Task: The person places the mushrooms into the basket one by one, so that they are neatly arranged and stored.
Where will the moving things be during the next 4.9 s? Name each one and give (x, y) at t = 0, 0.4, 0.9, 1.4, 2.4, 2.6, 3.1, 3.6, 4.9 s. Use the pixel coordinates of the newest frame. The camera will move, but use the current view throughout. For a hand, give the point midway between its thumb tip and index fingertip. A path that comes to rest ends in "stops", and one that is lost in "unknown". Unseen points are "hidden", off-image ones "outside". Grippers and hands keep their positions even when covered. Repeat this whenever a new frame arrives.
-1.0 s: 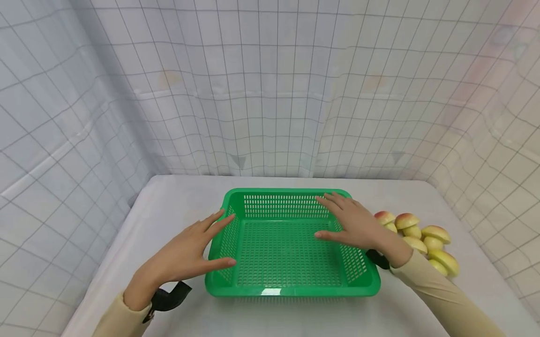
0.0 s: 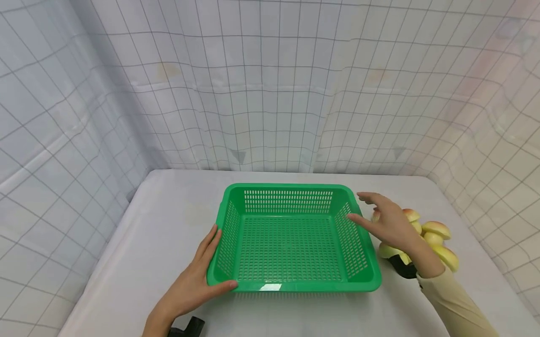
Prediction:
right hand: (346, 205) (367, 207) (382, 220) (387, 231) (390, 239) (389, 239) (383, 245) (381, 250) (386, 240)

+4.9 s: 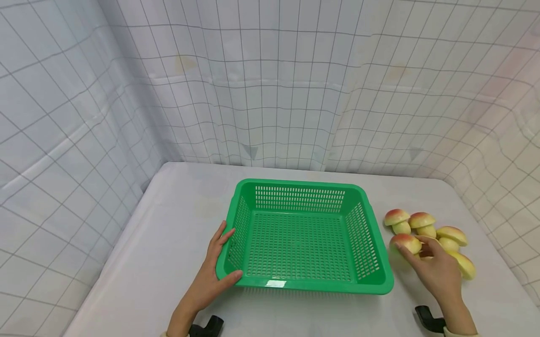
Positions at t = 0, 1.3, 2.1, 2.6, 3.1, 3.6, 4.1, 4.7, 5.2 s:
yellow toy mushroom with red-tipped cap: (407, 247) (409, 228) (394, 205) (372, 193) (349, 186) (321, 188) (296, 192) (275, 199) (267, 204)
right hand: (398, 243) (403, 222) (387, 201) (363, 190) (336, 186) (308, 188) (283, 193) (263, 199) (254, 203)

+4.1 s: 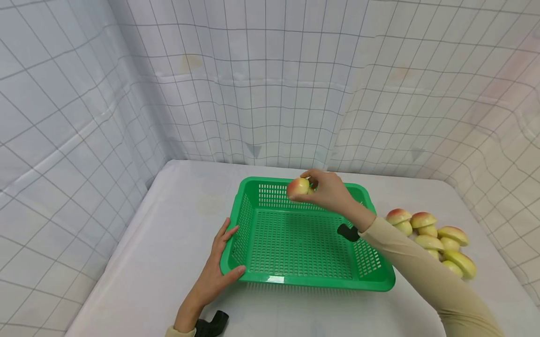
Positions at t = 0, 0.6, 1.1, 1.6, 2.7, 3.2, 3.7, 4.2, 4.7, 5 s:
yellow toy mushroom with red-tipped cap: (300, 190) (279, 197) (271, 202) (268, 206) (267, 211) stops
right hand: (287, 192) (266, 197) (258, 201) (255, 204) (253, 208) (252, 211) (253, 211) (255, 207) (262, 201) (277, 194)

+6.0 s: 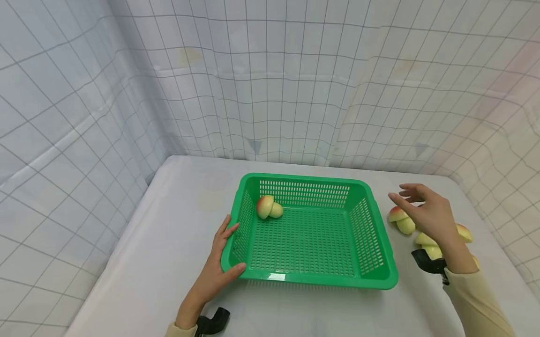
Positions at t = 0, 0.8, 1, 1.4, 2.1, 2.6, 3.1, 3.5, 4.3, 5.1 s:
right hand: (387, 192) (436, 233) (440, 239) (431, 239) (422, 237) (419, 241) (416, 242) (415, 243) (420, 238) (418, 228)

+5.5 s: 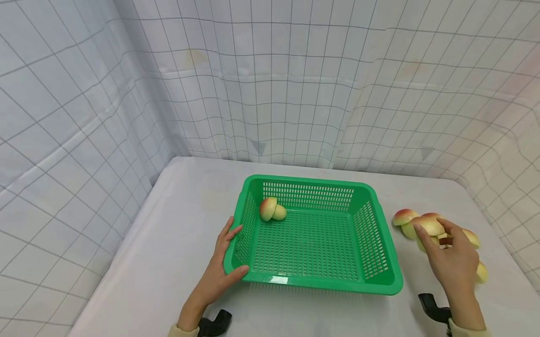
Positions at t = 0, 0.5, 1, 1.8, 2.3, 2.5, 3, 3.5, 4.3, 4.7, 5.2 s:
yellow toy mushroom with red-tipped cap: (427, 230) (414, 218) (401, 206) (369, 192) (347, 191) (339, 192) (321, 199) (313, 206) (309, 214) stops
right hand: (418, 223) (406, 213) (394, 202) (358, 188) (334, 187) (324, 191) (308, 198) (299, 204) (294, 212) stops

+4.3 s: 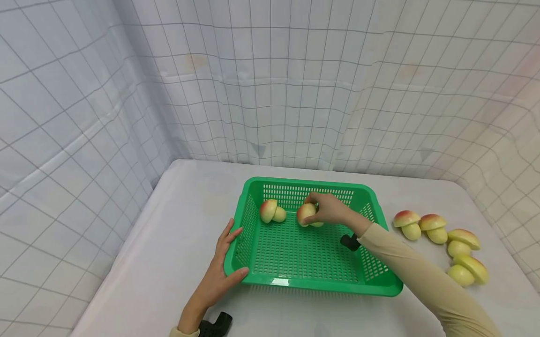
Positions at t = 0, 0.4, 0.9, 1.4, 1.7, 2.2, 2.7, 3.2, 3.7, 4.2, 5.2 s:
right hand: (294, 214) (294, 216) (294, 216) (297, 212) (297, 212) (305, 207) (340, 203) (410, 206) (447, 230) (465, 246) (465, 258)

